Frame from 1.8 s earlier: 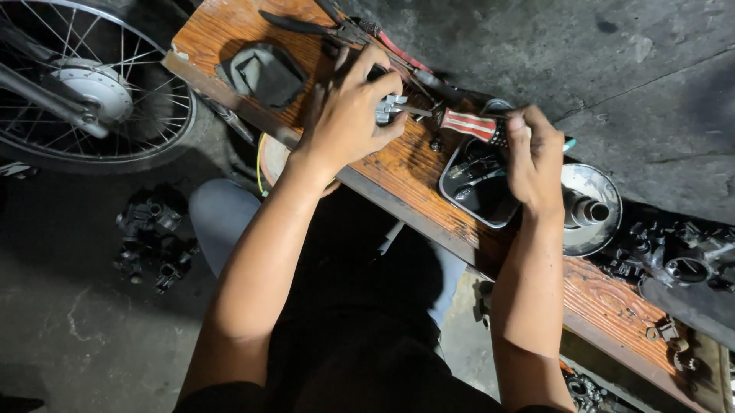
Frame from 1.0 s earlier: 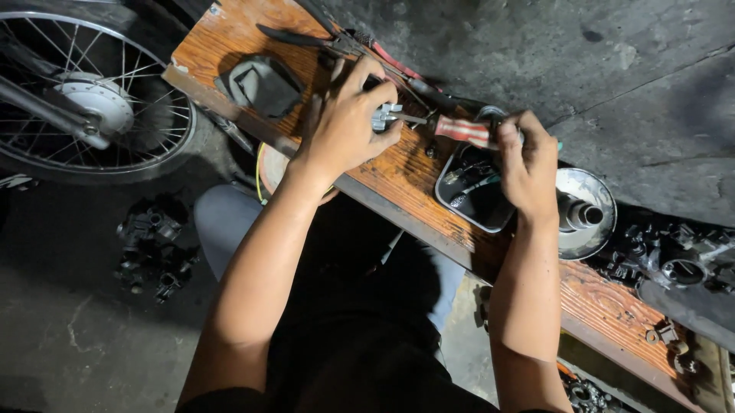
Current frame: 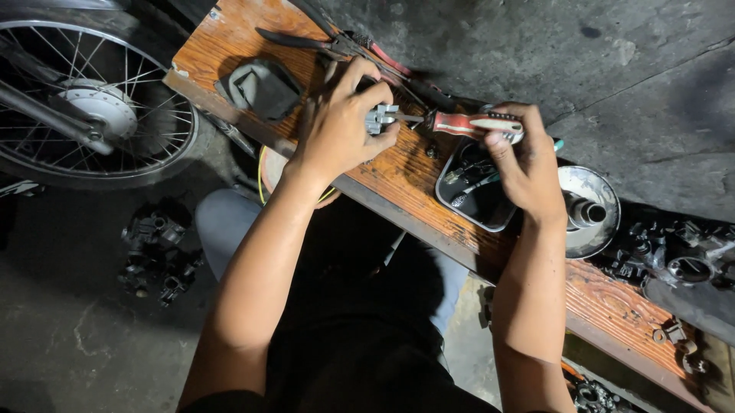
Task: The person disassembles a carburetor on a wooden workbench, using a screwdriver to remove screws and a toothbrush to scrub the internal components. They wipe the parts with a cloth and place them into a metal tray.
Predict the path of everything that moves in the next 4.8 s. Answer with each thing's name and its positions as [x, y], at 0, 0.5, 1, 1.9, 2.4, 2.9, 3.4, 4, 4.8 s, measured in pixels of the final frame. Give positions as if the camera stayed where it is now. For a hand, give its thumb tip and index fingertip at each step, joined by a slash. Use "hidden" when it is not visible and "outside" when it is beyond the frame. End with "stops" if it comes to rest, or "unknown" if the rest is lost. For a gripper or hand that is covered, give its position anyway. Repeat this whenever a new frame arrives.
red and white flag-pattern screwdriver: [462, 124] [462, 127] [463, 127] [415, 63] [406, 68] [409, 78] [418, 79] stops
silver carburetor body: [374, 116] [375, 117] [374, 118] [334, 107] [326, 83] [364, 109] [363, 117] [358, 123] [377, 128]
left hand: [393, 122]/[382, 110] [386, 128]/[382, 109] [387, 130]/[383, 110] [354, 120]/[332, 66] [352, 96]/[295, 28] [382, 125]/[375, 71] [386, 137]/[362, 89] [385, 154]/[337, 85] [397, 157]/[356, 108]
right hand: [486, 135]/[496, 114] [485, 138]/[492, 123] [487, 137]/[493, 121] [437, 96]/[452, 65] [429, 93]/[437, 65] [432, 113]/[431, 78] [485, 132]/[489, 113] [505, 186]/[506, 179] [531, 192]/[510, 189]

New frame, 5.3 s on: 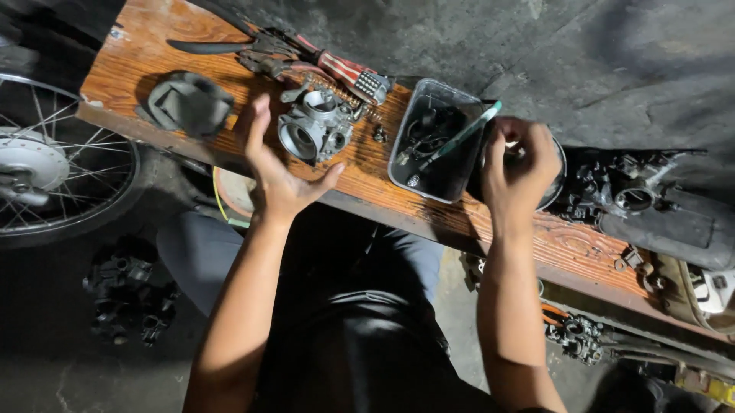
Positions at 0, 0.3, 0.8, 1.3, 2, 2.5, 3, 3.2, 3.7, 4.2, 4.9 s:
green and white toothbrush: [457, 139] [467, 139] [480, 136] [491, 144] [504, 131] [534, 121] [535, 113] [566, 105] [552, 92] [556, 86] [564, 94]
black solenoid with wire and connector: [442, 122] [442, 122] hidden hidden [442, 96] [455, 86] [456, 96] [451, 85] [452, 84] [439, 84] [447, 87]
left hand: [345, 160]/[267, 107] [426, 160]/[439, 138] [450, 117]/[446, 115] [449, 105]/[445, 105] [453, 90]/[444, 91] [439, 88]/[438, 80] [461, 110]/[458, 86] [450, 96]/[453, 94] [444, 107]/[453, 94] [442, 101]/[443, 102] [451, 111]/[448, 69]
right hand: [497, 125]/[498, 127] [502, 119]/[512, 116] [505, 116]/[519, 111] [490, 141]/[482, 134] [508, 136]/[505, 127] [546, 118]/[540, 118] [553, 115]/[544, 111] [588, 105]/[581, 99] [584, 99]/[574, 91] [591, 91]/[583, 88] [593, 98]/[585, 92]

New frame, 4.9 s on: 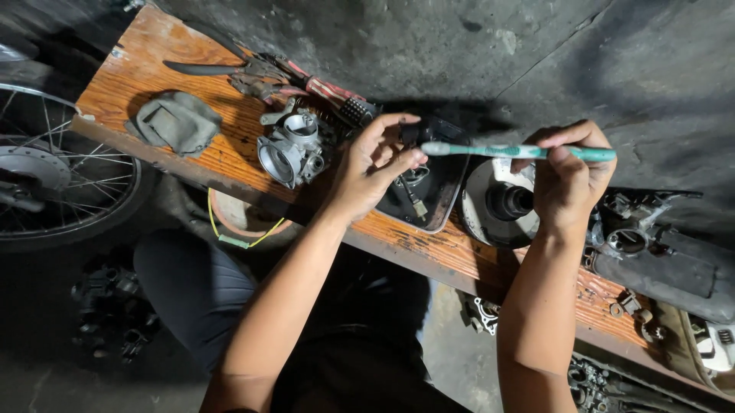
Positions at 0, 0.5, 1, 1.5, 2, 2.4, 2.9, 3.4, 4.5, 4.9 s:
green and white toothbrush: [517, 151] [466, 192] [550, 156] [533, 158] [535, 151] [537, 146] [485, 184] [479, 179] [512, 149] [519, 156]
black solenoid with wire and connector: [420, 134] [425, 148] [434, 158] [438, 161] [437, 160] [428, 154] [416, 145] [410, 144] [403, 141] [405, 139]
left hand: [420, 158]/[418, 119] [433, 165]/[429, 131] [420, 176]/[422, 119] [426, 174]/[430, 116] [431, 174]/[430, 129] [425, 175]/[426, 127] [430, 157]/[427, 125] [418, 158]/[410, 134] [412, 156]/[398, 137] [412, 154]/[414, 121]
right hand: [558, 152]/[550, 146] [476, 187]/[475, 186] [597, 153]/[592, 155] [576, 159]/[571, 155] [578, 158]/[573, 149] [583, 150]/[582, 144] [494, 183]/[494, 181] [489, 177]/[489, 174] [559, 155]/[551, 149] [567, 159]/[559, 153]

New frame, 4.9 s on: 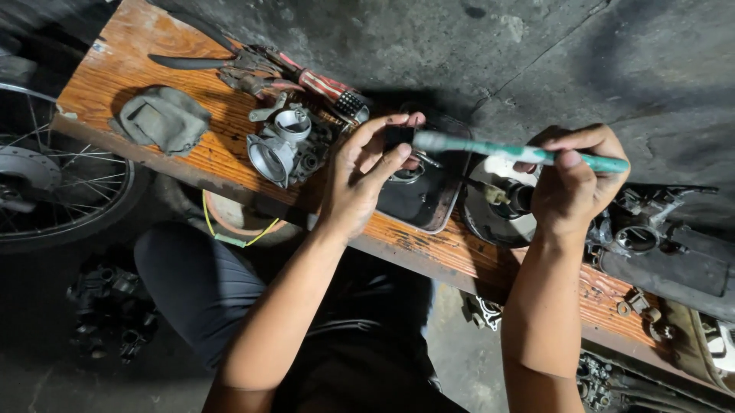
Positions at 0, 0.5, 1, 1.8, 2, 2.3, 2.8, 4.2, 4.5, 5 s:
green and white toothbrush: [519, 153] [536, 146] [540, 142] [504, 156] [502, 152] [512, 149] [510, 147] [501, 157] [511, 160] [518, 186]
black solenoid with wire and connector: [399, 138] [408, 139] [403, 141] [399, 153] [403, 151] [404, 149] [405, 153] [404, 162] [403, 159] [405, 156]
left hand: [407, 153]/[409, 118] [406, 158]/[406, 114] [402, 163]/[400, 126] [403, 171]/[381, 159] [402, 172]/[378, 160] [403, 171]/[377, 159] [402, 173]/[376, 165] [403, 178]/[385, 164] [405, 176]/[386, 159] [404, 173]/[388, 154]
right hand: [570, 156]/[561, 149] [579, 143]/[576, 138] [578, 133]/[568, 135] [546, 156]/[544, 151] [543, 155]/[541, 151] [551, 149]/[551, 148] [553, 146]/[551, 146] [541, 157]/[543, 156] [553, 158]/[551, 156] [536, 165]/[541, 177]

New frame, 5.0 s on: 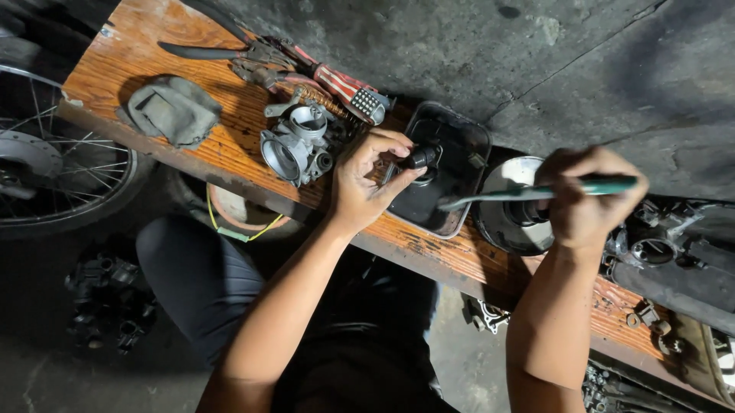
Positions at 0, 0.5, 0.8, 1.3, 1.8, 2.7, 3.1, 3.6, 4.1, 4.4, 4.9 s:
green and white toothbrush: [536, 193] [543, 175] [537, 165] [578, 171] [565, 163] [568, 158] [564, 161] [560, 154] [563, 157] [591, 173] [555, 159]
black solenoid with wire and connector: [421, 156] [422, 160] [416, 155] [419, 153] [423, 139] [446, 148] [446, 152] [449, 157] [456, 150] [450, 146] [445, 146]
left hand: [419, 174]/[404, 154] [414, 173]/[417, 154] [418, 170]/[415, 135] [424, 173]/[422, 140] [433, 168]/[428, 121] [450, 173]/[437, 133] [447, 173]/[430, 140] [449, 174]/[437, 135] [452, 168]/[443, 133] [449, 168]/[445, 130] [454, 171]/[434, 114]
right hand: [556, 172]/[561, 185] [595, 172]/[592, 171] [584, 162]/[583, 163] [647, 162]/[643, 169] [628, 159]/[623, 164] [627, 157]/[620, 161] [623, 153]/[616, 160] [622, 153]/[614, 157] [622, 154]/[613, 162] [658, 169]/[656, 180] [612, 161]/[606, 162]

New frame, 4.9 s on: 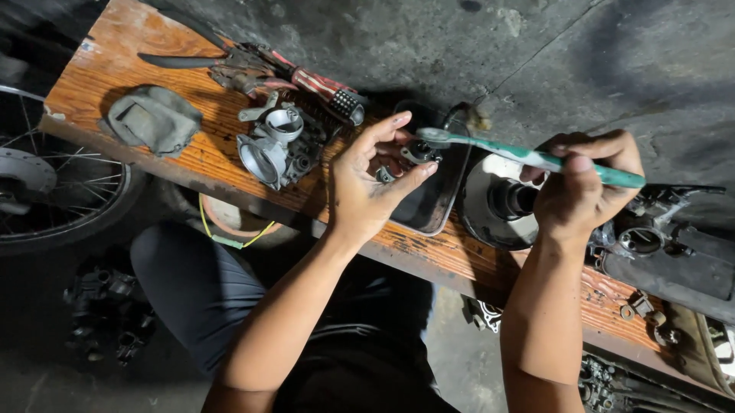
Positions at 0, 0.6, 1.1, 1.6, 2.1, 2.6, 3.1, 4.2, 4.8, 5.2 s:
green and white toothbrush: [529, 157] [518, 156] [519, 148] [522, 149] [515, 156] [515, 155] [495, 170] [417, 182] stops
black solenoid with wire and connector: [420, 149] [415, 144] [421, 145] [421, 145] [414, 143] [410, 146] [406, 148] [444, 157] [474, 141] [405, 137]
left hand: [430, 174]/[407, 119] [428, 171]/[403, 116] [427, 172]/[414, 125] [422, 171]/[413, 126] [420, 169]/[413, 131] [421, 169]/[399, 124] [412, 168]/[401, 127] [429, 176]/[427, 146] [401, 186]/[388, 127] [319, 144]/[304, 92]
right hand: [583, 157]/[580, 159] [570, 161]/[570, 159] [562, 158]/[565, 153] [565, 157]/[566, 153] [562, 162]/[564, 161] [561, 159]/[563, 160] [525, 157]/[520, 155] [437, 181]/[452, 149] [478, 157]/[494, 134] [415, 154]/[433, 135]

